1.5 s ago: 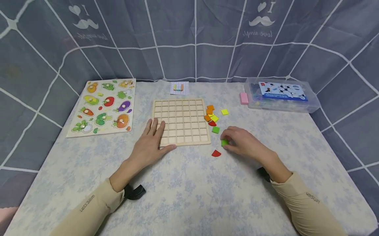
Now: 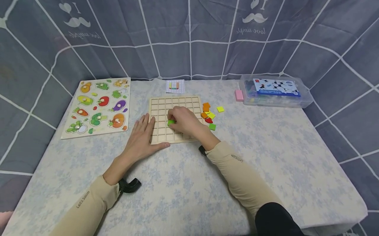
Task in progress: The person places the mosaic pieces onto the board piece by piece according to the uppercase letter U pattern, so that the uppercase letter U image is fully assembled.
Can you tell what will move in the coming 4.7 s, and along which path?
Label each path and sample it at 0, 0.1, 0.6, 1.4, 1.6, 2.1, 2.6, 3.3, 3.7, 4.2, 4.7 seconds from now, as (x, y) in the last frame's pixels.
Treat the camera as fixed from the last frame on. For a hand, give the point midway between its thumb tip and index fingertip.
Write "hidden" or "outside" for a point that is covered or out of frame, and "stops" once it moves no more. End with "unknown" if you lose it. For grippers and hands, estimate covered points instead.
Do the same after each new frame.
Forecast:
green square tile: (212, 127) (212, 127) (212, 127) (212, 127) (212, 127) (212, 127) (212, 128) (199, 120) (181, 121) (176, 121) (176, 124)
right hand: (168, 123) (166, 123) (163, 124) (169, 121) (179, 120) (208, 124) (211, 129) (197, 122) (179, 122) (174, 124) (177, 123)

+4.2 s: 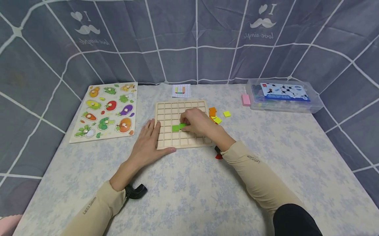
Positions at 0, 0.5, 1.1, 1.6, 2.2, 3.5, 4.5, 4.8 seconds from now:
red quarter-circle tile: hidden hidden hidden (215, 125) (215, 127) (191, 126) stops
right hand: (180, 128) (183, 127) (204, 124) (214, 127) (213, 129) (188, 126) (189, 127) (198, 130)

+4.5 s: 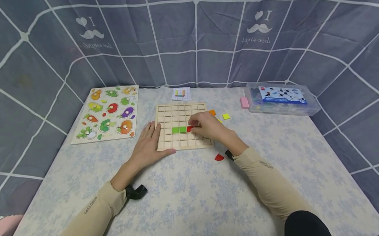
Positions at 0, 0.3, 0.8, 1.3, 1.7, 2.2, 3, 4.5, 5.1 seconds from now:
red quarter-circle tile: (219, 157) (219, 157) (219, 157) (219, 157) (218, 157) (208, 146) (176, 128) (168, 131) (168, 131)
right hand: (188, 129) (197, 131) (211, 143) (216, 160) (217, 160) (206, 148) (174, 130) (183, 122) (205, 122)

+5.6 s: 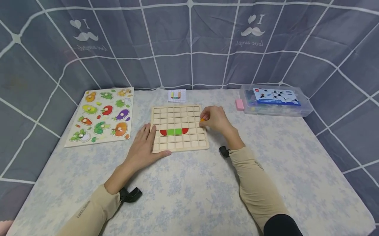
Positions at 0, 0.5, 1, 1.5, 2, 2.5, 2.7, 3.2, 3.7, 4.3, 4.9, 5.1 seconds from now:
orange square tile: (203, 121) (192, 121) (186, 123) stops
orange square tile: (207, 114) (207, 114) (207, 114) (207, 114) (207, 114) (207, 114) (208, 114) (207, 114) (198, 112) (186, 118) stops
right hand: (198, 122) (188, 124) (181, 124) (181, 124) (190, 115) (205, 111) (205, 114) (206, 114) (195, 113) (184, 119) (182, 118) (186, 114)

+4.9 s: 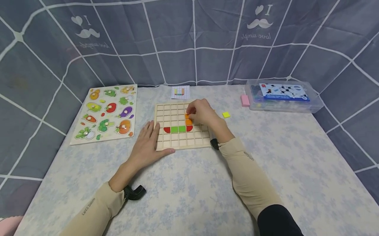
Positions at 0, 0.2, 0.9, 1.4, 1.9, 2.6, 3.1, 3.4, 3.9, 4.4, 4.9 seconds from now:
orange square tile: hidden hidden (211, 112) (211, 112) (211, 111) (190, 110) (187, 111) stops
right hand: (186, 115) (190, 112) (212, 109) (212, 112) (212, 109) (189, 108) (185, 108) (185, 107) (185, 105) (202, 105) (222, 106)

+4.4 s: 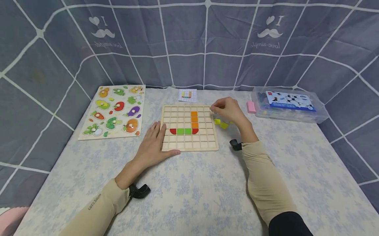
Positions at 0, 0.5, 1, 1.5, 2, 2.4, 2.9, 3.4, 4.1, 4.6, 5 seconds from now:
yellow square tile: (232, 120) (232, 120) (231, 120) (232, 119) (221, 112) (197, 112) (176, 117) (172, 124) stops
right hand: (210, 109) (229, 111) (231, 121) (231, 120) (221, 111) (197, 109) (174, 115) (170, 121) (176, 115) (209, 110) (219, 113)

